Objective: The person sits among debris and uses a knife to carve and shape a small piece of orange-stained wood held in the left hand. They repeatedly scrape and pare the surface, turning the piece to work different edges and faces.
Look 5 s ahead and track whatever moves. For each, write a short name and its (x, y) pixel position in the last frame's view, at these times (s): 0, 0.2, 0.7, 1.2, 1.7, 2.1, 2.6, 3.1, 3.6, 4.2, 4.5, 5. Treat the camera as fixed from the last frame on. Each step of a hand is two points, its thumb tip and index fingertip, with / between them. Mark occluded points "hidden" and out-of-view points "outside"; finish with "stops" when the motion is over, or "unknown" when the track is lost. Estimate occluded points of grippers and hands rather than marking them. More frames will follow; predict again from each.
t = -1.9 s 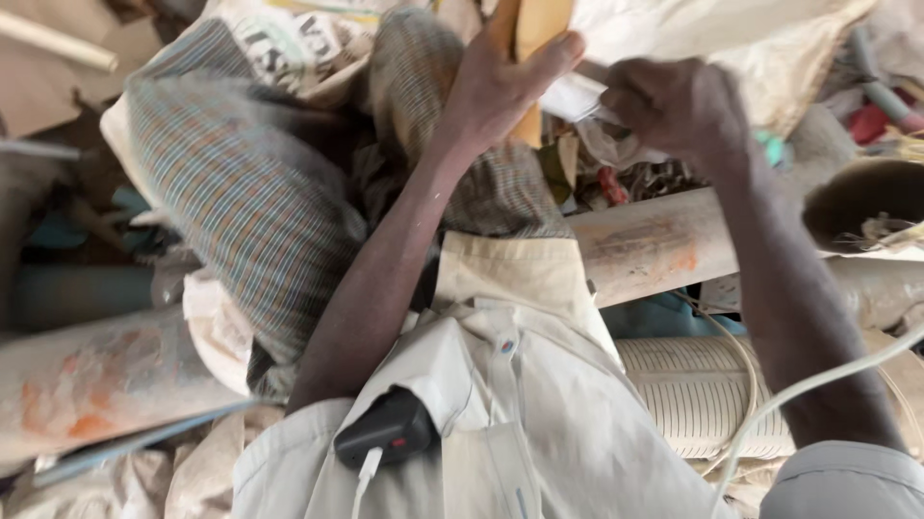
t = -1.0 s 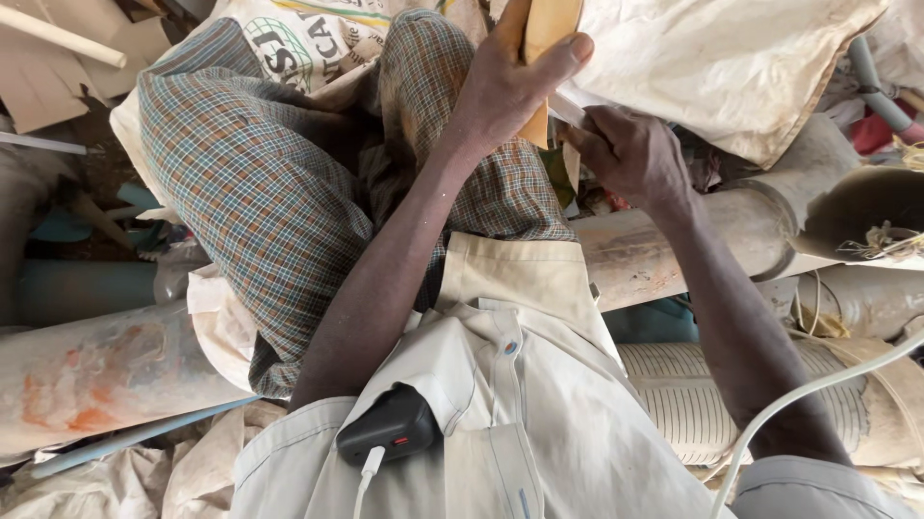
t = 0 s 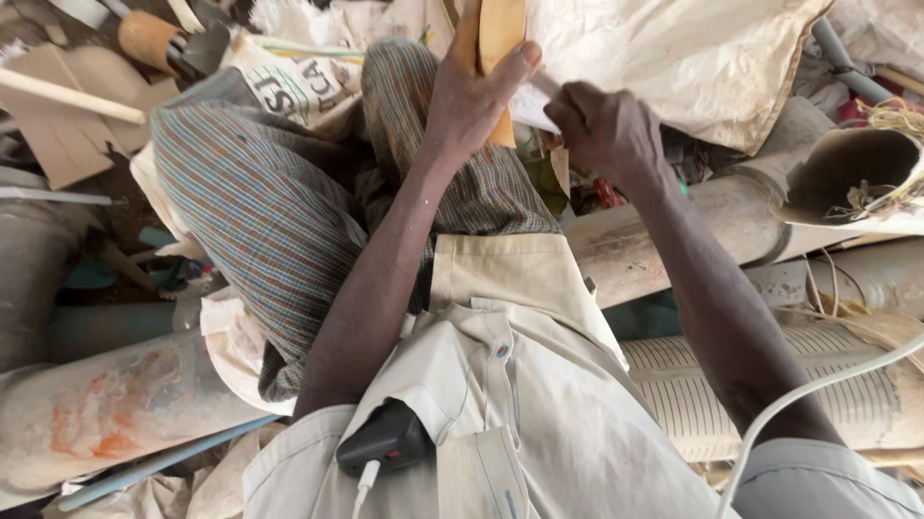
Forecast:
curved orange-stained piece: (500, 43) (504, 41) (489, 37) (502, 32) (493, 45) (490, 40) (507, 43) (497, 43) (500, 39) (398, 28) (139, 198) (138, 393)
green-handled knife: (560, 95) (559, 106) (550, 95) (563, 105) (549, 111) (557, 114) (557, 95) (555, 99) (556, 95) (593, 119) (595, 136) (579, 110)
left hand: (536, 56)/(514, 5) (532, 54)/outside (526, 46)/outside (528, 46)/outside (529, 47)/outside (527, 51)/(495, 0) (533, 55)/(504, 8) (534, 54)/(509, 6) (521, 51)/(503, 5) (365, 46)/(371, 1) (116, 207)/(86, 184) (151, 386)/(138, 380)
right hand: (557, 104)/(572, 117) (552, 114)/(568, 124) (547, 107)/(563, 120) (545, 111)/(559, 121) (545, 112)/(562, 119) (542, 111)/(557, 120) (542, 110)/(560, 123) (546, 109)/(565, 117) (548, 106)/(568, 124) (594, 77)/(564, 79) (584, 106)/(573, 109) (586, 129)/(571, 133)

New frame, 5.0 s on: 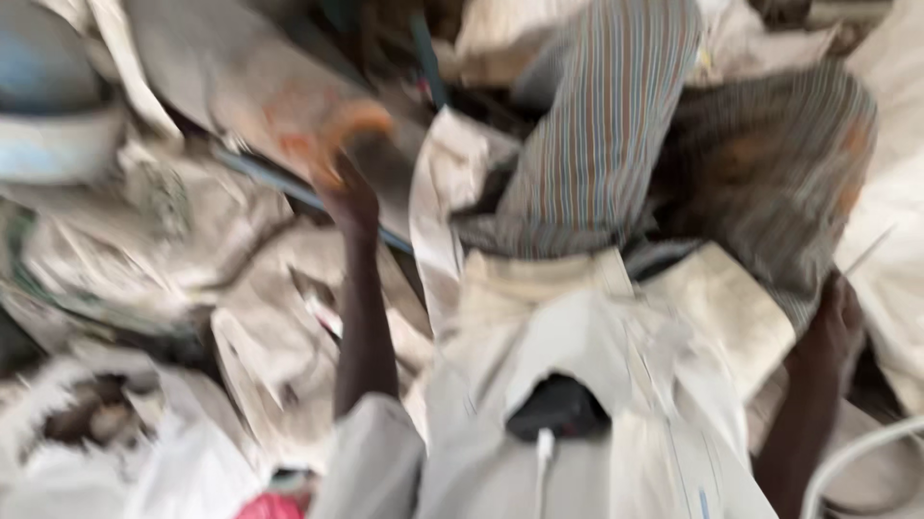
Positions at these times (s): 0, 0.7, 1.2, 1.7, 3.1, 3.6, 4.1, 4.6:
curved orange-stained piece: (344, 138) (529, 22) (721, 129) (700, 143) (738, 144) (772, 145) (843, 141) (813, 108)
green-handled knife: (852, 268) outside outside (849, 275) outside (876, 220) (883, 219) (894, 198)
left hand: (358, 143)/(350, 129) (515, 50)/(502, 17) (701, 125)/(699, 91) (680, 131)/(683, 102) (707, 120)/(717, 102) (748, 125)/(754, 113) (758, 129)/(782, 83) (750, 75)/(832, 57)
right hand: (844, 288)/(816, 277) outside outside (822, 275)/(851, 258) outside (849, 214)/(862, 188) (854, 203)/(857, 191) (865, 208)/(878, 171)

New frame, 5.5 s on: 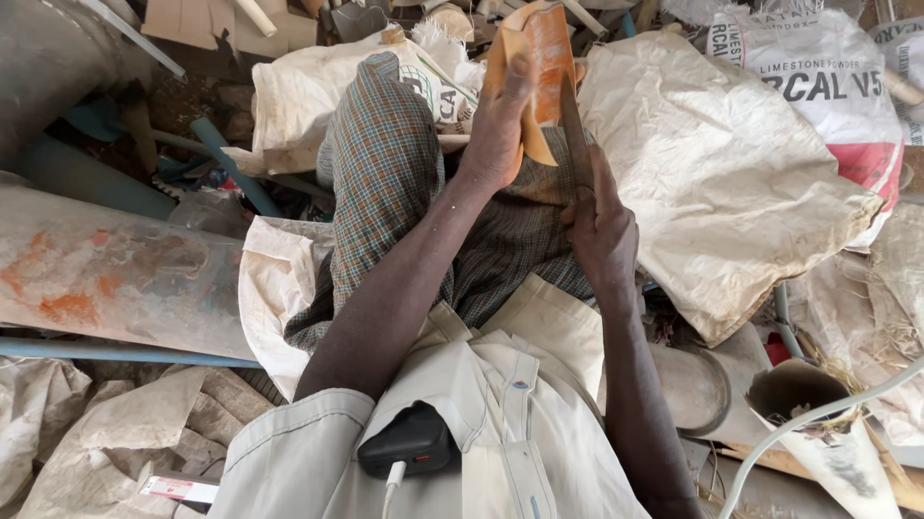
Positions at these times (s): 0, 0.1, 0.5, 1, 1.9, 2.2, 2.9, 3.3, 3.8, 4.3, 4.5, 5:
green-handled knife: (579, 166) (576, 160) (559, 172) (564, 161) (554, 186) (570, 165) (555, 174) (580, 167) (557, 180) (548, 182) (576, 167) (570, 172)
left hand: (516, 80)/(518, 36) (528, 88)/(520, 32) (540, 84)/(531, 24) (530, 75)/(529, 32) (495, 61)/(507, 33) (507, 67)/(510, 38) (496, 64)/(505, 24) (498, 56)/(500, 14) (489, 51)/(487, 10) (514, 51)/(513, 21) (515, 50)/(517, 14) (520, 57)/(523, 19)
right hand: (587, 193)/(597, 142) (583, 191)/(596, 141) (559, 193)/(569, 146) (570, 190)/(583, 144) (566, 208)/(570, 158) (577, 192)/(587, 144) (567, 186)/(575, 147) (579, 187)/(582, 152) (567, 194)/(575, 160) (563, 199)/(565, 163) (578, 184)/(580, 150) (574, 193)/(579, 155)

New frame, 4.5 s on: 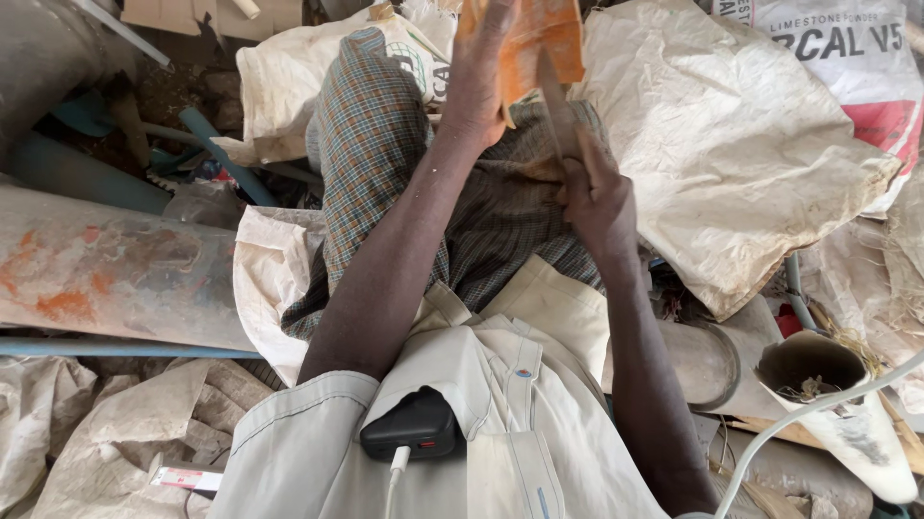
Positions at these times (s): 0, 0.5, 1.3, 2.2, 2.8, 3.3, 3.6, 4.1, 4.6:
green-handled knife: (567, 144) (562, 150) (566, 142) (544, 160) (543, 151) (570, 146) (556, 149) (566, 141) (548, 163)
left hand: (500, 22)/outside (506, 30)/outside (518, 36)/outside (487, 24)/outside (497, 29)/(498, 19) (501, 23)/outside (508, 39)/outside (490, 36)/(513, 2) (496, 36)/outside
right hand: (570, 162)/(571, 126) (566, 171)/(570, 132) (570, 165)/(575, 124) (551, 177)/(559, 137) (548, 172)/(555, 131) (568, 167)/(583, 128) (558, 177)/(558, 148) (565, 166)/(575, 128) (553, 183)/(560, 141)

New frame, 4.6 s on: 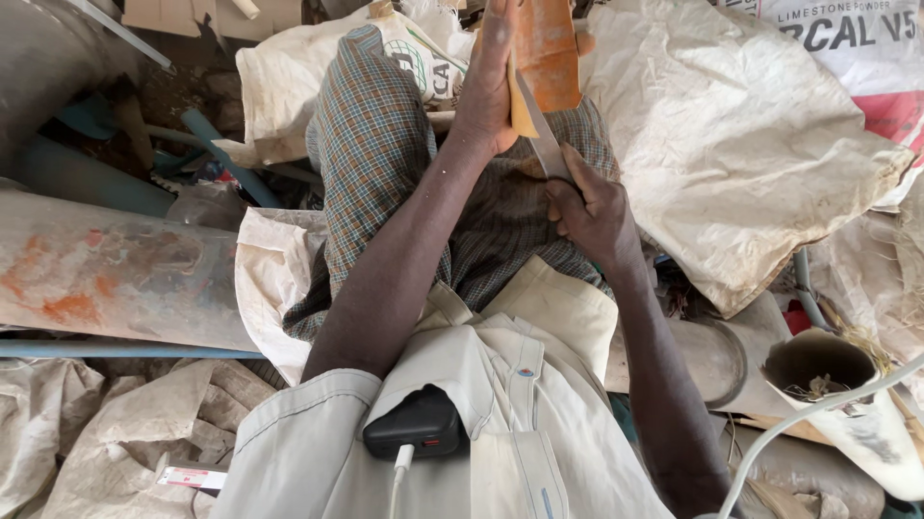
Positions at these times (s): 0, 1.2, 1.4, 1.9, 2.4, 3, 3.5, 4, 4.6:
curved orange-stained piece: (543, 55) (524, 55) (525, 59) (522, 62) (529, 63) (538, 67) (514, 49) (517, 42) (530, 40)
green-handled knife: (552, 161) (561, 141) (543, 156) (565, 143) (553, 161) (603, 127) (578, 168) (589, 110) (564, 149)
left hand: (497, 34)/outside (524, 31)/outside (524, 24)/outside (535, 37)/(530, 11) (530, 36)/(536, 1) (537, 44)/(540, 26) (465, 10)/outside (473, 18)/outside (486, 19)/outside
right hand: (557, 182)/(563, 139) (558, 164)/(573, 127) (544, 175)/(554, 137) (567, 164)/(583, 127) (552, 181)/(565, 137) (606, 139)/(605, 103) (584, 183)/(576, 151) (593, 133)/(596, 92) (561, 170)/(580, 130)

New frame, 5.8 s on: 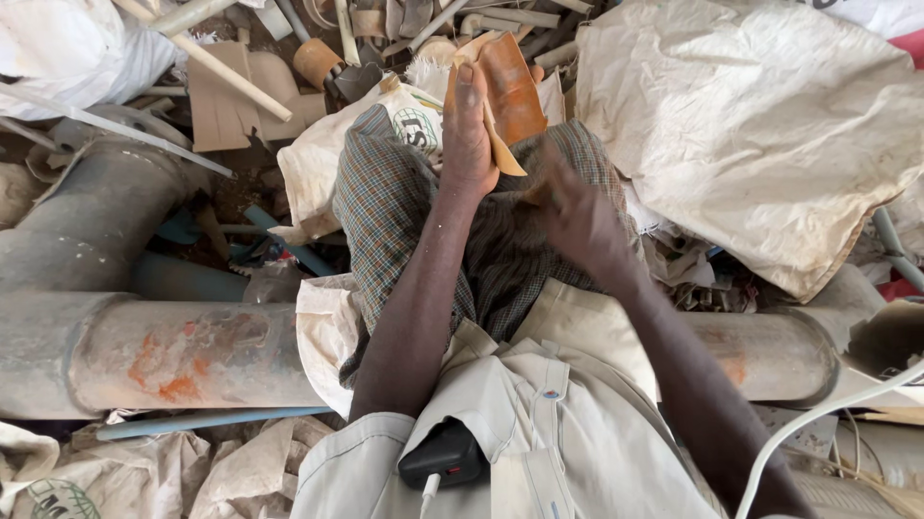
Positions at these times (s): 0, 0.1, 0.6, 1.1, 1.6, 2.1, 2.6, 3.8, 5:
curved orange-stained piece: (500, 95) (493, 95) (500, 93) (496, 96) (501, 99) (506, 89) (498, 89) (521, 104) (484, 96)
green-handled knife: (552, 180) (538, 196) (566, 166) (543, 181) (560, 164) (563, 173) (561, 172) (549, 170) (532, 203)
left hand: (460, 85)/(491, 47) (462, 80)/(486, 50) (480, 75)/(485, 53) (469, 76)/(491, 59) (483, 81)/(488, 54) (476, 79)/(490, 52) (454, 79)/(482, 41) (474, 90)/(492, 60) (439, 80)/(485, 48)
right hand: (553, 186)/(550, 137) (549, 193)/(546, 144) (549, 180)/(550, 133) (545, 173)/(546, 122) (547, 165)/(556, 113) (556, 180)/(562, 131) (553, 182)/(562, 134) (540, 193)/(539, 139) (526, 230)/(518, 189)

